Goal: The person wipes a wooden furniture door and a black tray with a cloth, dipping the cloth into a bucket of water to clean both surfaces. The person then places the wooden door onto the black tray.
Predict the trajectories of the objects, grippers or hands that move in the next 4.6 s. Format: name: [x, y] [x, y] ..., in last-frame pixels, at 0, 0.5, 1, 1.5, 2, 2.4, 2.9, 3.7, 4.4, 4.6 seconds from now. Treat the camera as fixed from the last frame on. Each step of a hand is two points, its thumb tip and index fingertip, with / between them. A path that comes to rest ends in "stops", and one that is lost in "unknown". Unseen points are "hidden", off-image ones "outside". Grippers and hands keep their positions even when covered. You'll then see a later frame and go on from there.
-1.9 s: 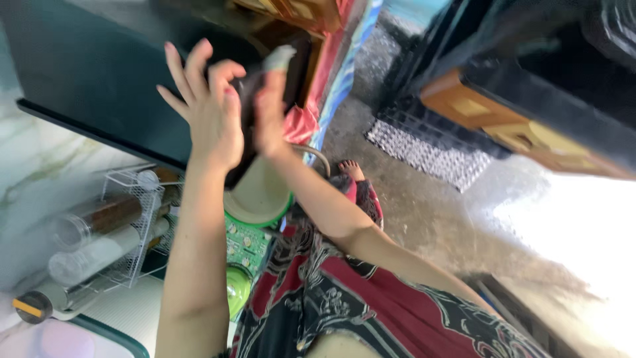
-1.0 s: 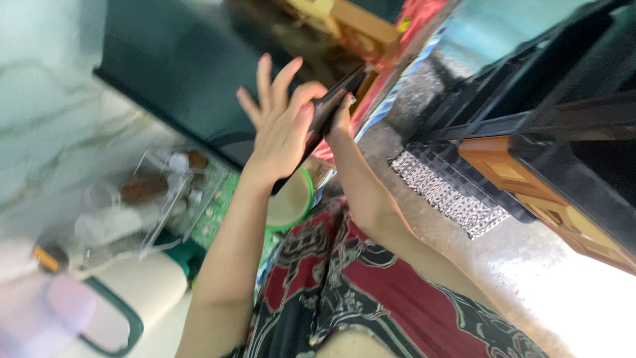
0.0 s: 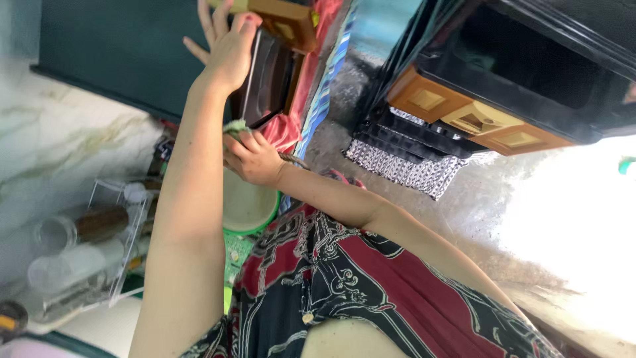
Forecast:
black plastic drawer with wood-look front: [164, 55] [152, 58] [227, 75] [238, 79] [167, 125] [144, 144] [152, 131] [167, 121] [160, 113] [137, 119]
small green-grey cloth: [236, 129] [233, 134] [301, 5] [363, 13] [311, 104] [271, 167] [259, 176] [262, 186] [271, 166] [261, 170]
left hand: [252, 27]/[259, 26] [198, 45]/[198, 23] [259, 168]/[262, 165] [240, 181]/[208, 174] [131, 223]/[88, 208] [57, 224]/[2, 200] [58, 151]/[43, 137] [79, 184]/[15, 137] unknown
right hand: [232, 161]/[225, 147] [244, 140]/[234, 123] [308, 8]/outside [350, 27]/[358, 15] [300, 109]/[308, 106] [261, 171]/[267, 165] [252, 179]/[257, 176] [255, 177]/[256, 179] [259, 155]/[258, 159] [252, 161]/[257, 165]

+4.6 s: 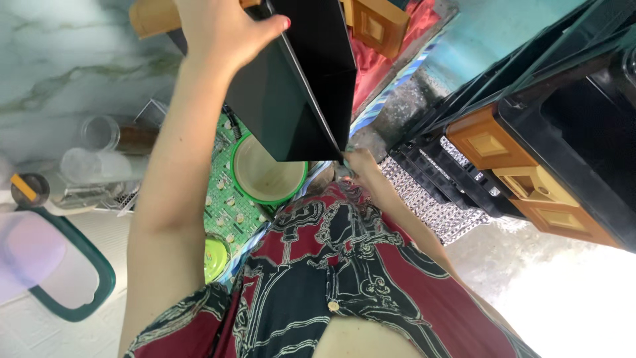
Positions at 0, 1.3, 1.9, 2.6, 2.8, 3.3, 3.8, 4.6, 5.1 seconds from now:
black plastic drawer with wood-look front: [283, 75] [234, 107] [239, 91] outside outside outside outside outside outside
small green-grey cloth: [346, 164] [249, 166] [271, 162] [327, 83] [415, 18] outside outside outside [403, 23]
left hand: [282, 28]/outside [163, 119]/[135, 123] [200, 98]/[158, 87] [165, 40]/outside outside [319, 15]/outside [328, 15]/outside [384, 42]/[400, 17] [397, 35]/[400, 7]
right hand: [343, 153]/[343, 158] [261, 165]/[251, 175] [277, 180]/[272, 168] [328, 101]/[325, 92] [378, 32]/[378, 19] outside outside outside outside

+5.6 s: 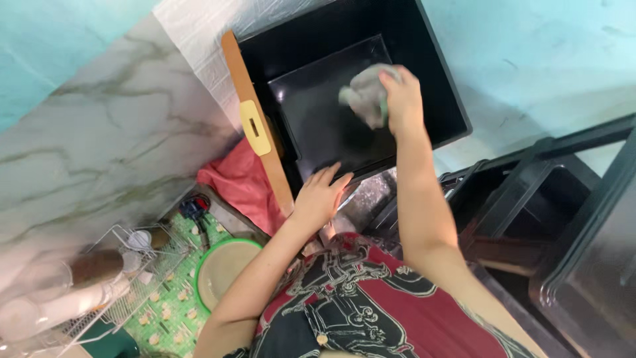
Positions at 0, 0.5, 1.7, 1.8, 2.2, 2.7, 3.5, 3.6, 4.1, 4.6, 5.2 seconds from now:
black plastic drawer with wood-look front: [343, 104] [331, 90] [344, 95] [341, 99] [336, 97] [343, 101] [329, 92] [333, 94] [353, 103] [353, 108] [366, 121]
small green-grey cloth: [369, 94] [346, 99] [281, 39] [217, 41] outside [227, 42] [220, 94] [244, 120] [266, 120] [281, 177] [317, 224]
left hand: [342, 189]/[349, 171] [324, 200]/[320, 165] [284, 169]/[230, 141] [281, 168]/[227, 140] [278, 167]/[226, 141] [278, 174]/[231, 146] [277, 156]/[225, 135] [265, 148]/[233, 127] [276, 111]/[271, 110] [265, 103]/[258, 113] [263, 117]/[250, 122]
right hand: [383, 73]/[385, 71] [357, 87]/[356, 81] [258, 55]/[240, 34] [236, 51]/[219, 28] outside [229, 88]/[216, 61] [229, 115]/[221, 108] [245, 114]/[234, 109] [277, 158]/[262, 142] [293, 208]/[276, 194] [313, 225]/[313, 217]

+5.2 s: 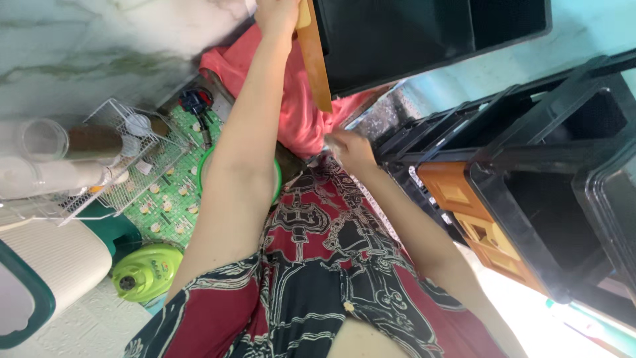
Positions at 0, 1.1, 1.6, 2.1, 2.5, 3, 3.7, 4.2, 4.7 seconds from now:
black plastic drawer with wood-look front: [417, 35] [367, 67] [274, 115] [210, 208] [203, 231] [209, 259] [243, 266] [276, 203] [247, 253]
small green-grey cloth: [333, 143] hidden hidden hidden hidden hidden [168, 171] hidden hidden
left hand: outside [253, 119]/[223, 80] [133, 183]/[82, 131] [82, 210]/[34, 164] [80, 190]/[60, 135] [116, 212]/[100, 161] [77, 144]/[111, 102] [166, 206]/[173, 144] [282, 252]/[271, 197]
right hand: [329, 142]/[330, 134] [295, 106]/[309, 86] [190, 155]/[207, 127] [128, 194]/[152, 180] [126, 183]/[155, 175] [155, 194]/[186, 184] [172, 218]/[192, 199] [313, 128]/[310, 121] [366, 147]/[358, 128]

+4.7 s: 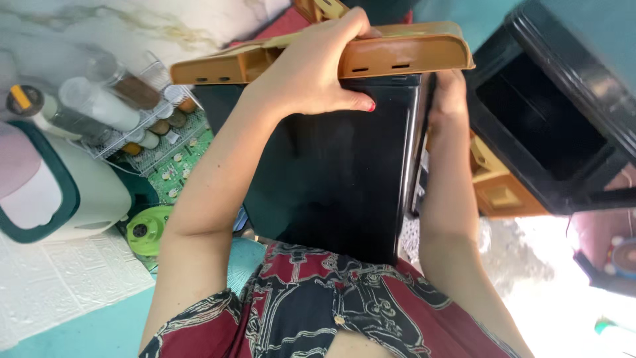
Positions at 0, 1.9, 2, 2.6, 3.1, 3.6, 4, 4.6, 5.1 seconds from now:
black plastic drawer with wood-look front: [323, 144] [348, 145] [355, 145] [368, 151] [375, 153] [369, 152] [368, 152] [378, 136] [388, 133]
left hand: [365, 106]/[365, 37] [416, 125]/[438, 78] [419, 128]/[443, 85] [410, 136]/[448, 92] [435, 104]/[443, 88] [328, 46]/[321, 47] [324, 69]/[319, 55] [338, 48]/[335, 29] [425, 104]/[403, 109]
right hand: [435, 54]/[426, 43] [473, 84]/[469, 88] [458, 109]/[461, 95] [446, 146]/[474, 107] [458, 102]/[475, 108] [463, 94]/[465, 98] [464, 106]/[463, 96] [464, 103]/[471, 90] [460, 142]/[473, 123]

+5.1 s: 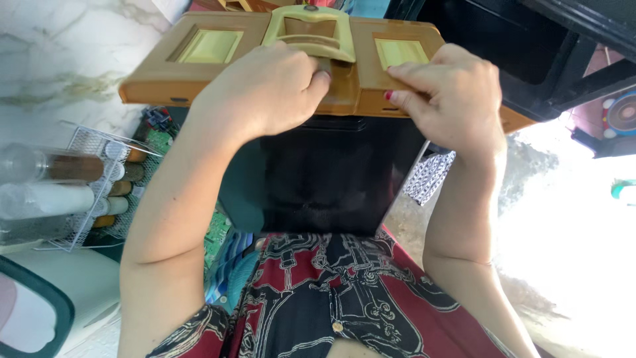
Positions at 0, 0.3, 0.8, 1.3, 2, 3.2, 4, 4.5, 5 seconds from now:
black plastic drawer with wood-look front: [308, 124] [314, 103] [301, 88] [282, 72] [255, 30] [353, 140] [439, 166] [426, 171] [417, 157]
left hand: [329, 80]/[312, 89] [329, 112]/[326, 77] [240, 156]/[211, 146] [269, 158]/[280, 140] [329, 94]/[338, 80] [364, 208]/[355, 170] [349, 240]/[342, 208] [401, 265]/[393, 252] [398, 273]/[391, 268]
right hand: [388, 98]/[393, 71] [372, 83]/[379, 64] [393, 39]/[402, 18] [419, 6]/outside [455, 9]/[449, 6] [542, 48]/[486, 53] [410, 234]/[423, 195] [427, 249]/[434, 207] [425, 263]/[429, 221]

